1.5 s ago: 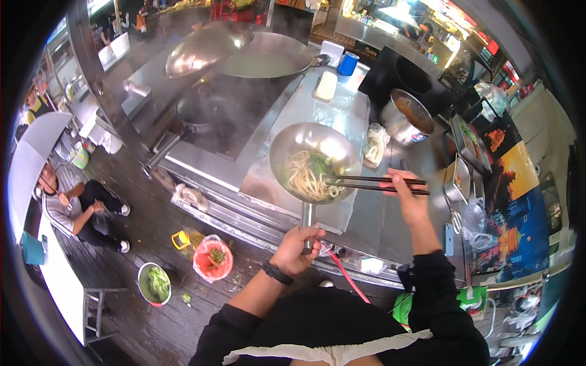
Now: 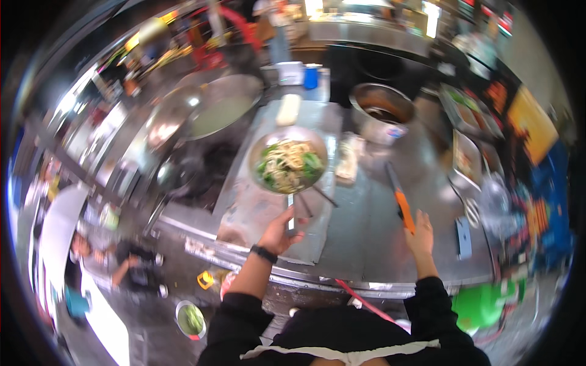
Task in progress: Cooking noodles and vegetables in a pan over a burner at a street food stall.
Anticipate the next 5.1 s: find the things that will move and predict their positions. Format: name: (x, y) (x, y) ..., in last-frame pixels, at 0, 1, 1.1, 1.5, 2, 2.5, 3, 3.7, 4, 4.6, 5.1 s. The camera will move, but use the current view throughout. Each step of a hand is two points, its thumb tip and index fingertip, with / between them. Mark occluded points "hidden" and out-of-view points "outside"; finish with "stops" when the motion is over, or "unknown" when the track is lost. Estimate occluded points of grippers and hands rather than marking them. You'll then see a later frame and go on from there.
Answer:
domed metal wok lid: (172, 117) (179, 121) (179, 122) (212, 106) stops
orange-handled gas lighter: (403, 206) (454, 251) (448, 236) (448, 254) (393, 235) (204, 200) (207, 189) (211, 188) (213, 206) (318, 248) (418, 237)
left hand: (286, 208)/(292, 211) (160, 97)/(154, 95) (161, 98)/(157, 97) (198, 71)/(197, 69) (197, 105)/(200, 97) (216, 245)/(216, 244) (229, 242)/(237, 240) (232, 241)/(238, 238) (223, 243)/(228, 243) (244, 276)/(252, 279) (247, 291)/(250, 288)
right hand: (408, 229)/(420, 209) (441, 269)/(441, 265) (435, 262)/(435, 259) (426, 282)/(430, 274) (377, 273)/(387, 257) (233, 210)/(244, 208) (231, 202)/(238, 203) (233, 204)/(242, 202) (234, 228)/(247, 220) (316, 264)/(321, 253) (409, 256)/(421, 251)

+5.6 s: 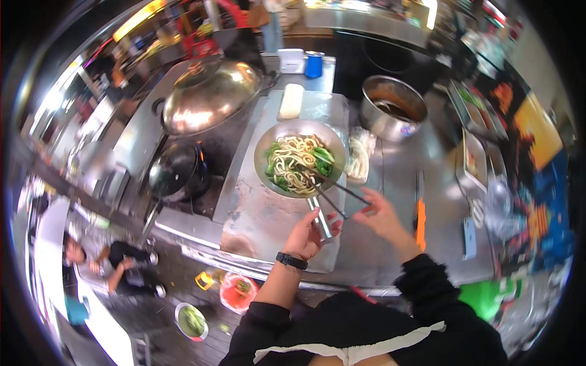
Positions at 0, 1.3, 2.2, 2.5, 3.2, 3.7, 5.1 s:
steel pan of noodles: (299, 158) (314, 219) (313, 219) (316, 218) (312, 216) (316, 217) (317, 219)
pair of long dark chopsticks: (337, 193) (379, 187) (394, 217) (370, 198) (371, 246) (323, 200) (349, 272)
left hand: (320, 212)/(327, 215) (335, 275)/(340, 280) (334, 275)/(340, 271) (336, 274)/(342, 269) (334, 274)/(341, 269) (337, 273)/(346, 269) (328, 275)/(337, 276)
right hand: (357, 217)/(364, 190) (383, 182)/(379, 180) (392, 226)/(387, 220) (372, 195)/(368, 189) (369, 250)/(361, 250) (314, 196)/(317, 196) (341, 271)/(332, 267)

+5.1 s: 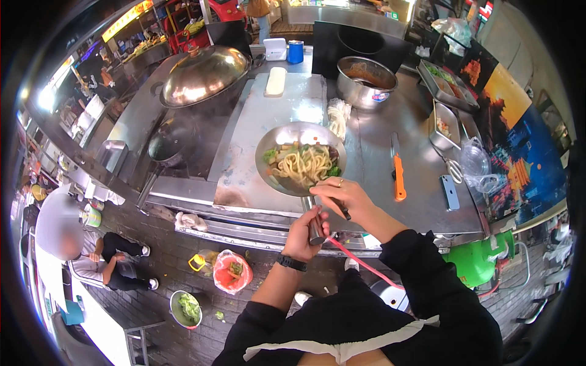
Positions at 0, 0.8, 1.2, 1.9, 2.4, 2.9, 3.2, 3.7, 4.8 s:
pair of long dark chopsticks: (331, 199) (344, 163) (343, 167) (306, 141) (355, 158) (343, 151) (322, 142) (365, 139) (326, 201)
left hand: (314, 209)/(322, 212) (310, 216)/(315, 213) (307, 214)/(313, 212) (308, 211)/(315, 213) (308, 207)/(313, 209) (306, 212)/(315, 215) (311, 210)/(319, 209) (310, 212)/(317, 212) (300, 200)/(317, 205)
right hand: (324, 194)/(316, 189) (351, 152)/(348, 151) (329, 172)/(321, 165) (294, 137)/(291, 137) (362, 149)/(358, 142) (348, 142)/(348, 136) (310, 144)/(305, 140) (345, 140)/(340, 138) (325, 204)/(312, 192)

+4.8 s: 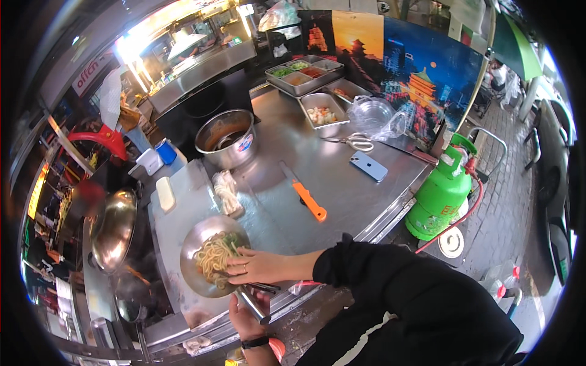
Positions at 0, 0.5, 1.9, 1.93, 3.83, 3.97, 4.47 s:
steel pan of noodles: (215, 256) (212, 264) (215, 266) (215, 266) (248, 280) (259, 313) outside
pair of long dark chopsticks: (252, 280) (399, 271) stops
long metal ladle: hidden hidden hidden hidden (242, 258) (248, 299) (330, 270)
left hand: (232, 295)/(248, 288) (227, 304)/(242, 290) (298, 323)/(296, 316) (291, 325)/(289, 317) (322, 305)/(309, 302) (338, 336)/(327, 334) outside
right hand: (250, 287)/(230, 288) (344, 214)/(338, 209) (237, 130)/(239, 134) (239, 121)/(240, 123) (293, 221)/(288, 230) (305, 263)/(301, 273) (376, 364)/outside

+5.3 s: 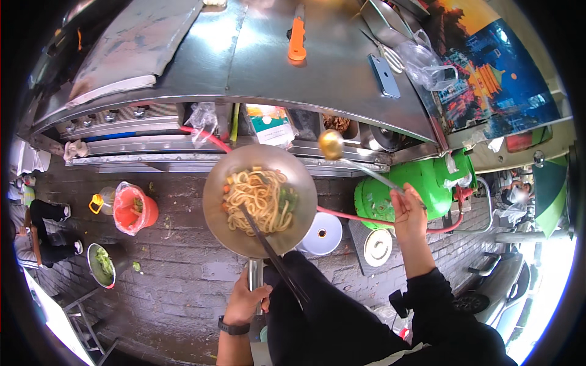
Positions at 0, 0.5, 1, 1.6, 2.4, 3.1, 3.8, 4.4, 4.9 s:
steel pan of noodles: (260, 201) (314, 183) (321, 177) (322, 176) (324, 175) (326, 174) (327, 175) (327, 175) (295, 190)
long metal ladle: (353, 162) (361, 131) (358, 133) (360, 134) (362, 133) (360, 135) (355, 164) (366, 131) (362, 139)
left hand: (270, 289)/(264, 276) (317, 249)/(311, 239) (323, 241)/(316, 231) (324, 240)/(316, 231) (324, 240)/(317, 231) (324, 239)/(318, 232) (326, 239)/(320, 233) (323, 242)/(318, 234) (295, 273)/(288, 261)
right hand: (408, 188)/(403, 183) (372, 149)/(366, 144) (377, 150)/(372, 146) (379, 146)/(375, 142) (383, 136)/(379, 134) (395, 139)/(392, 137) (389, 186)/(386, 181) (394, 154)/(392, 149) (404, 161)/(399, 159)

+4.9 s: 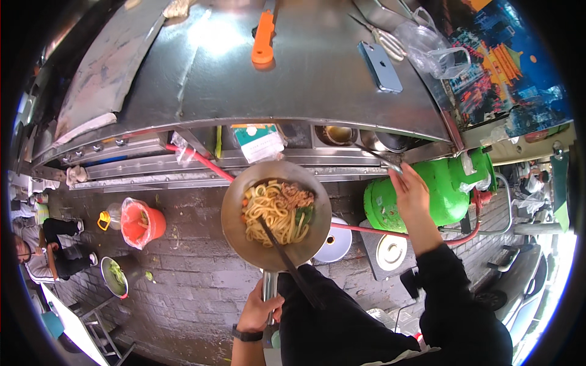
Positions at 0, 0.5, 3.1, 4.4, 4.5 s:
steel pan of noodles: (277, 216) (182, 232) (185, 41) stops
long metal ladle: (359, 145) (364, 211) (176, 72) hidden hidden
left hand: (283, 300)/(277, 286) (219, 352)/(210, 330) (167, 284)/(169, 260) (190, 283)/(191, 283) (194, 297)/(195, 297)
right hand: (409, 170)/(404, 166) (432, 223)/(426, 219) (412, 97)/(372, 63) (352, 146)/(358, 137) (343, 158)/(352, 149)

